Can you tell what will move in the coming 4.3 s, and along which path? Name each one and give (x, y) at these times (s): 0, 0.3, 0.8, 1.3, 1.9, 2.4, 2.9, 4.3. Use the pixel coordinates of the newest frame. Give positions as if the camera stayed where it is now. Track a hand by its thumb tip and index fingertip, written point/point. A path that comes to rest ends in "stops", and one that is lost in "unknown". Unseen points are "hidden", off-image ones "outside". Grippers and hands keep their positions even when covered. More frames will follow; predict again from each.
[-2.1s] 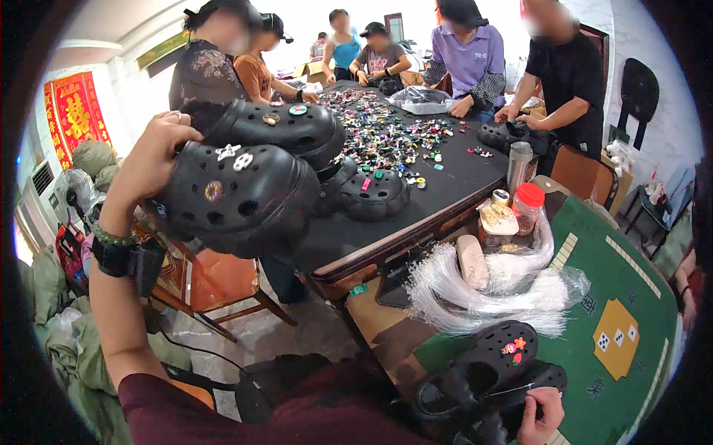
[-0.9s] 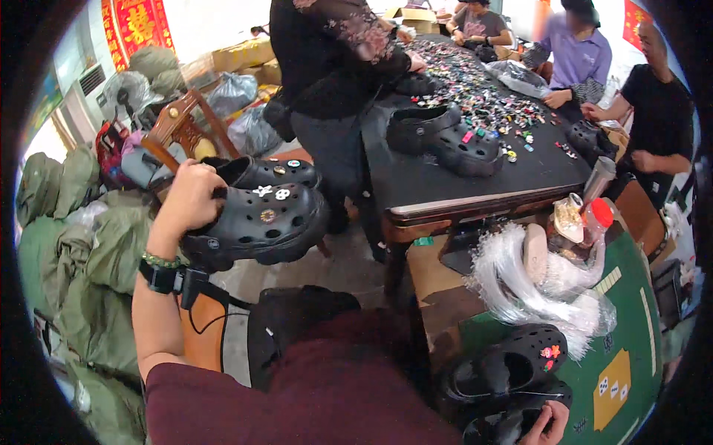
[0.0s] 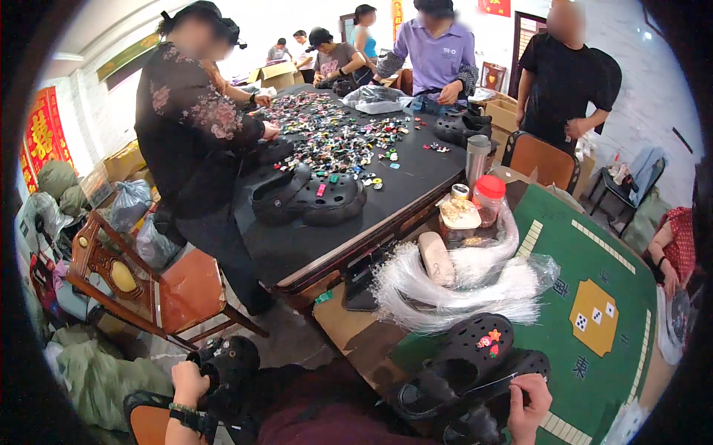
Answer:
pair of black clogs with white star and round charms: (225, 369) (226, 369) (224, 354) (228, 393) (236, 408) stops
thin clear plastic tag fastener: (497, 380) (495, 381) (494, 381) (494, 384) (524, 364) (490, 383) (483, 380) hidden
left hand: (205, 378)/(195, 377) (208, 380)/(198, 379) (205, 370)/(196, 368) (224, 406)/(214, 402) (238, 429)/(227, 429) (238, 400)/(216, 390) (425, 402)/(452, 384) (439, 405)/(459, 395)
right hand: (514, 389)/(517, 384) (512, 389)/(515, 388) (511, 388)/(513, 387) (515, 388)/(515, 387) (540, 373)/(536, 368) (510, 389)/(513, 386) (504, 388)/(508, 384) (447, 419)/(480, 384)

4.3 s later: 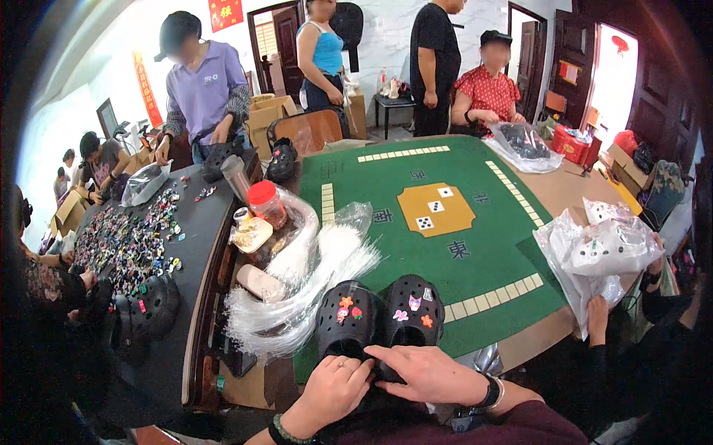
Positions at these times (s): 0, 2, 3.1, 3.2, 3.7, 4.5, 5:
pair of black clogs with orange and pink charms: (380, 334) (471, 242) (517, 216) (515, 215) (432, 292) (378, 328) (373, 318)
left hand: (368, 382)/(371, 364) (335, 374)/(323, 347) (330, 372)/(324, 352) (332, 373)/(325, 352) (341, 372)/(332, 352) (330, 371)/(318, 347) (317, 366)/(308, 340)
right hand: (382, 387)/(371, 346) (490, 252)/(487, 236) (524, 218)/(523, 207) (524, 218)/(522, 209) (480, 311)/(466, 303) (420, 361)/(404, 350) (395, 366)/(388, 353)

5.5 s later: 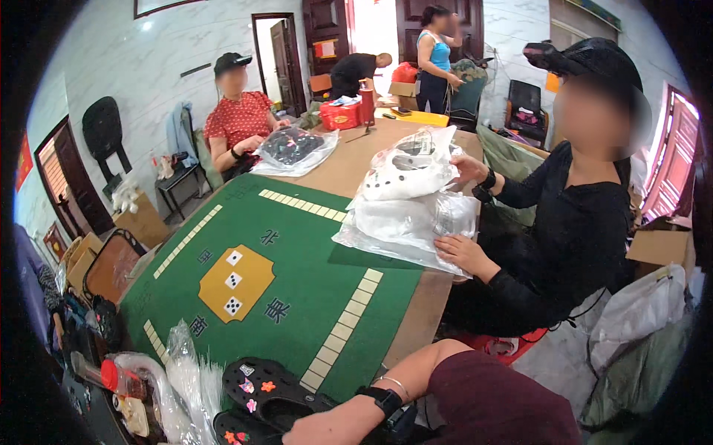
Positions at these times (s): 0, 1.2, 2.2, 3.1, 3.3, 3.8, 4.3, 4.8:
right hand: outside (282, 420)/(269, 407) outside outside outside outside stops

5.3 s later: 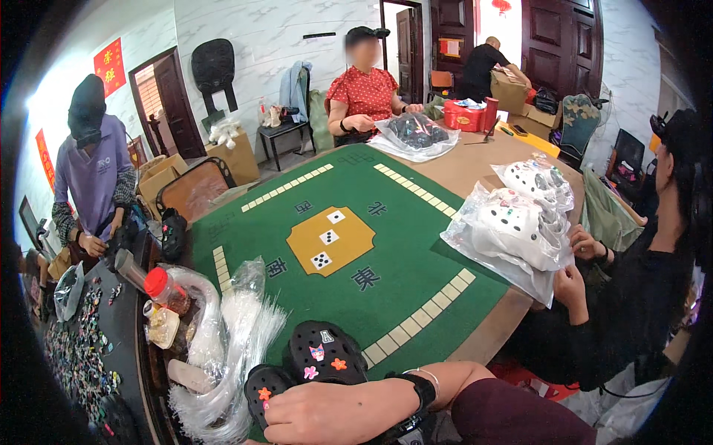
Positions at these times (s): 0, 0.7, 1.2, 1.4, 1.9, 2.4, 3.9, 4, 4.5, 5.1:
left hand: outside outside/(285, 444) (288, 444)/(282, 439) (286, 443)/(281, 437) (282, 444)/(277, 438) (284, 444)/(279, 438) outside outside outside/(268, 444) outside
right hand: outside/(300, 441) (311, 434)/(290, 430) (304, 423)/(292, 423) (305, 431)/(291, 431) (298, 435)/(282, 430) (293, 437)/(279, 430) (312, 435)/(286, 432) (307, 437)/(287, 429) outside/(287, 438) outside

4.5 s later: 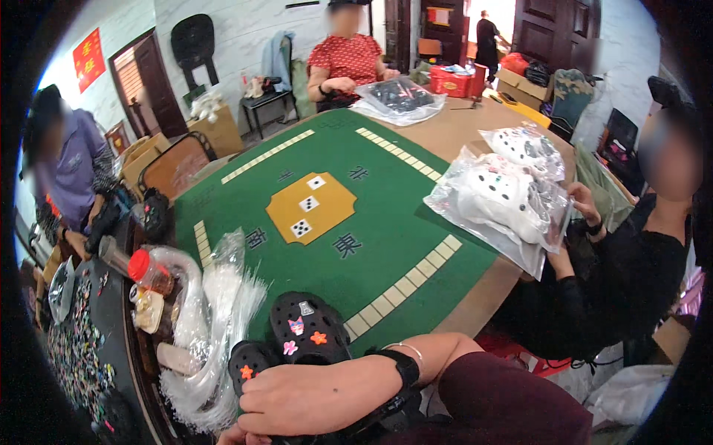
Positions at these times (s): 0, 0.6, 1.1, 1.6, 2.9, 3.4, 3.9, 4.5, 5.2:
left hand: (249, 432)/(253, 426) (252, 432)/(251, 429) (258, 434)/(255, 432) (255, 431)/(257, 433) (283, 426)/(277, 422) (282, 428)/(277, 424) (278, 431)/(274, 426) (261, 436)/(263, 429) (262, 435)/(266, 427)
right hand: (273, 435)/(266, 421) (273, 442)/(271, 432) (275, 442)/(274, 431) (280, 436)/(272, 426) (295, 422)/(276, 420) (302, 422)/(284, 422) (299, 425)/(275, 422) (285, 432)/(281, 424) (281, 432)/(275, 421)

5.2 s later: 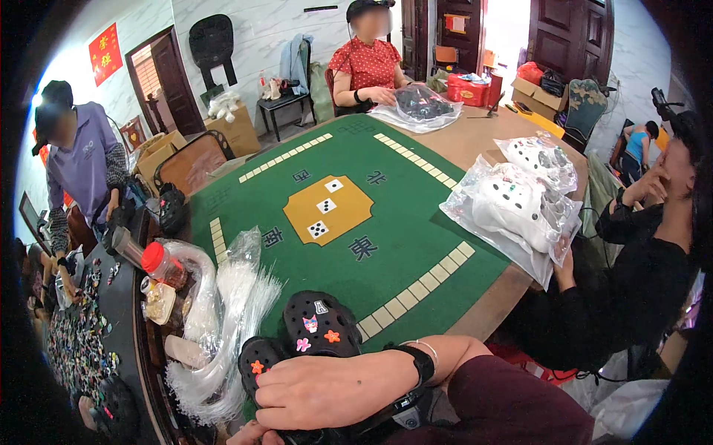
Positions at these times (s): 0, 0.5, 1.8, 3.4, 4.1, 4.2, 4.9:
right hand: (290, 426)/(285, 414) (289, 422)/(284, 411) (287, 418)/(285, 408) (286, 424)/(287, 411) (288, 424)/(290, 411) (289, 421)/(290, 408) (275, 419)/(277, 408)

